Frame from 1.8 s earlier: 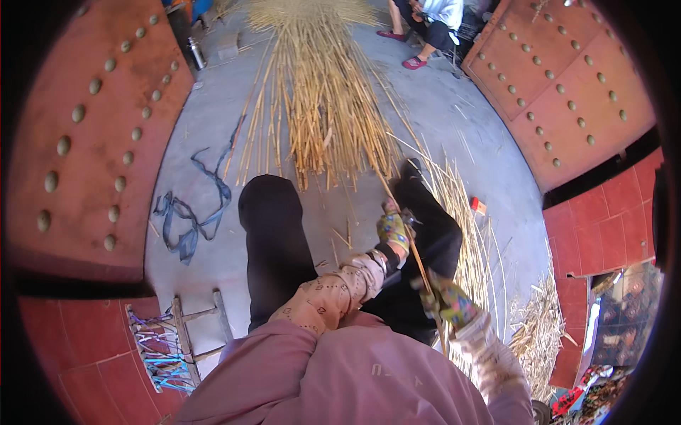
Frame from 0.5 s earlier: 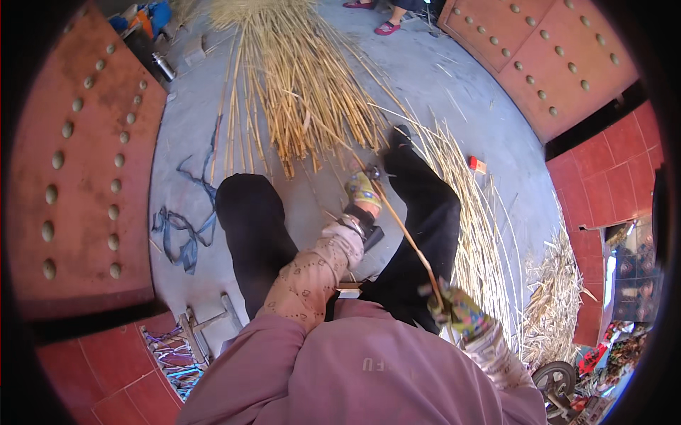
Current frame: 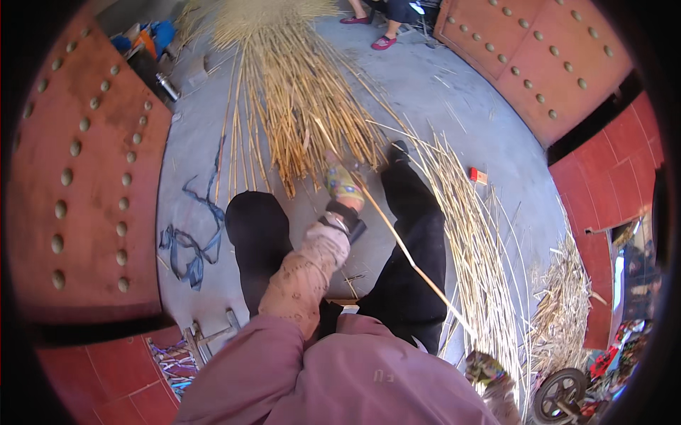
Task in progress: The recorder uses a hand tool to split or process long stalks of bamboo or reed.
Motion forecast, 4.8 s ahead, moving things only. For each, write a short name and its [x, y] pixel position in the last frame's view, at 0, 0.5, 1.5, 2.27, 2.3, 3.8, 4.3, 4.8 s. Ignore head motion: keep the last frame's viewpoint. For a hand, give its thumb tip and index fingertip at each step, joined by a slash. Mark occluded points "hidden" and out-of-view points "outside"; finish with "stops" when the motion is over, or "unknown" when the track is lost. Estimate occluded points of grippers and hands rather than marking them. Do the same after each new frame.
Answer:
wooden reed-splitting tool with metal blade: [346, 173] [224, 125] [183, 136] [248, 129] [237, 128] [422, 164] [253, 106] [285, 133]
long bent reed stalk: [385, 221] [390, 190] [378, 208] outside outside [409, 132] [303, 120] [307, 171]
left hand: [324, 149]/[345, 154] [211, 116]/[219, 119] [174, 123]/[180, 124] [236, 123]/[239, 122] [229, 123]/[232, 121] [402, 136]/[418, 143] [231, 95]/[249, 96] [262, 115]/[276, 119]
right hand: [481, 351]/[473, 351] [514, 263]/[497, 241] [448, 291]/[448, 290] [460, 37]/[462, 40] [461, 23]/[464, 24] [456, 250]/[452, 252] [505, 316]/[502, 312] [450, 163]/[442, 159]

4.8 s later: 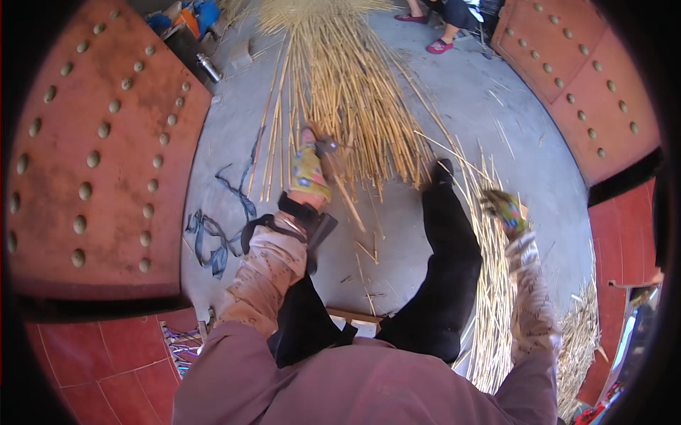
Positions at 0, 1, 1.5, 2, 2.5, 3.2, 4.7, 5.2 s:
wooden reed-splitting tool with metal blade: [326, 152] [298, 161] [330, 188] [346, 261] [341, 282] [331, 282] [336, 167] [325, 175]
long straight reed stalk: hidden hidden [365, 150] [355, 175] [306, 123] [447, 82] [271, 84] [288, 148]
left hand: [302, 129]/[317, 134] [277, 143]/[300, 151] [315, 162]/[331, 172] [331, 235]/[352, 243] [336, 260]/[351, 269] [314, 261]/[342, 279] [303, 144]/[336, 153] [288, 161]/[322, 164]
right hand: [494, 202]/[487, 195] [387, 195]/[388, 191] [384, 188]/[371, 185] [365, 256]/[356, 248] [376, 309]/[361, 302] [450, 82]/[423, 79] [375, 237]/[369, 240] [430, 295]/[425, 282]

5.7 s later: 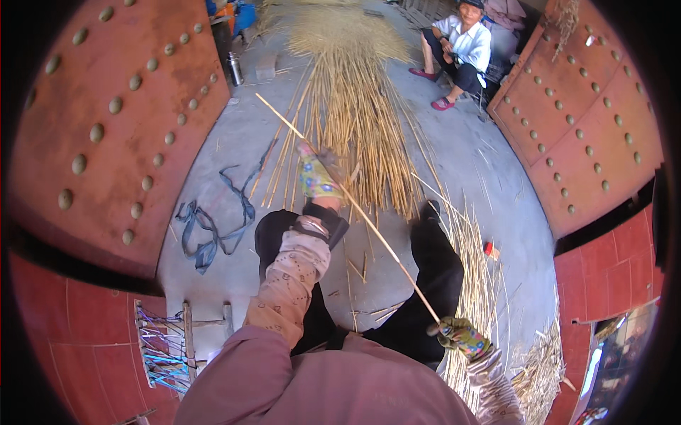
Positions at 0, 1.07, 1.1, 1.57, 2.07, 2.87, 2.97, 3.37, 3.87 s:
wooden reed-splitting tool with metal blade: [329, 165] [336, 163] [337, 164] [326, 159] [323, 159] [313, 165] [314, 166] [314, 171] [369, 195]
thin golden reed stalk: hidden hidden hidden hidden hidden hidden hidden [377, 160] [403, 175]
left hand: [301, 144]/[324, 151] [316, 140]/[331, 150] [316, 140]/[331, 151] [310, 136]/[326, 147] [308, 138]/[323, 148] [297, 145]/[318, 160] [297, 147]/[320, 161] [297, 151]/[320, 163] [363, 166]/[375, 182]
right hand: [443, 325]/[434, 328] [465, 272]/[465, 263] [461, 267]/[461, 258] [458, 260]/[455, 257] [456, 245]/[453, 237] [366, 200]/[360, 202] [366, 196]/[359, 198] [383, 172]/[379, 174] [427, 213]/[426, 218]

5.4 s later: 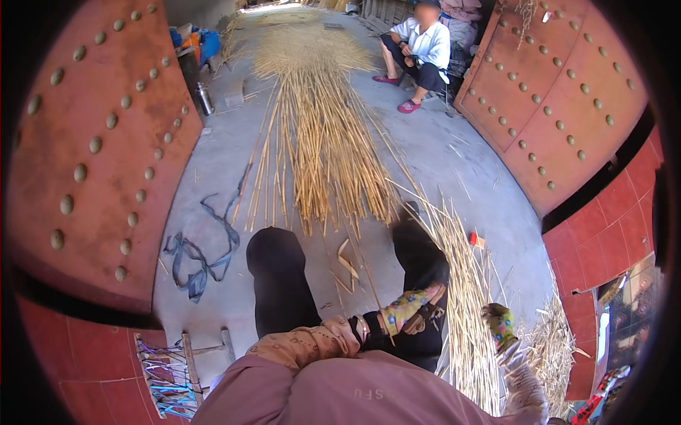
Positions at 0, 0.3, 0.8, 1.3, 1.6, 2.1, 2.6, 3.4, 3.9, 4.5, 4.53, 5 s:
wooden reed-splitting tool with metal blade: [429, 310] [411, 278] [395, 275] [361, 283] [349, 281] [354, 247] [366, 197] [378, 199] [358, 210] [369, 228] [376, 231] [298, 175]
thin pale reed stalk: hidden hidden [566, 165] [387, 175] [372, 171] [355, 160] [334, 119] [330, 123] [364, 225] [381, 254] [385, 260] [437, 270]
left hand: [431, 289]/[436, 298] [407, 253]/[420, 273] [385, 249]/[399, 270] [353, 254]/[371, 267] [337, 255]/[356, 260] [342, 216]/[361, 242] [352, 170]/[372, 185] [352, 179]/[376, 191] [337, 191]/[357, 199] [344, 206]/[361, 214] [355, 212]/[370, 222] [284, 164]/[299, 166]
right hand: [489, 309]/[484, 307] [532, 313]/[532, 309] [584, 290]/[586, 280] [397, 121]/[385, 126] [377, 130]/[365, 137] [360, 143]/[349, 147] [387, 229]/[377, 239] [402, 247]/[394, 247] [423, 303]/[409, 307] [428, 319]/[421, 319] [427, 304]/[414, 307] [466, 354]/[463, 346]

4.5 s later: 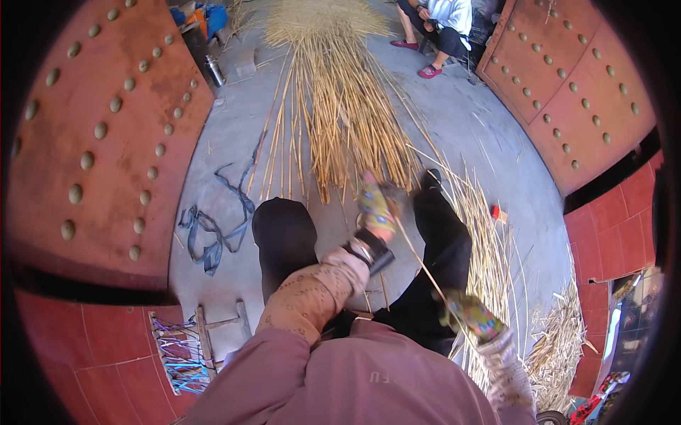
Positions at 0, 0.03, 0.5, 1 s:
wooden reed-splitting tool with metal blade: [390, 199] [399, 203] [314, 141] [334, 159]
thin golden reed stalk: [383, 285] [383, 285] [383, 285] [375, 243]
thin pale reed stalk: [402, 228] [407, 235] [460, 247] hidden
left hand: [365, 174]/[382, 184] [376, 182]/[392, 193] [299, 130]/[316, 132] [316, 137]/[332, 142]
right hand: [448, 302]/[441, 301] [448, 286]/[434, 288] [481, 340]/[480, 331] [383, 260]/[387, 250]

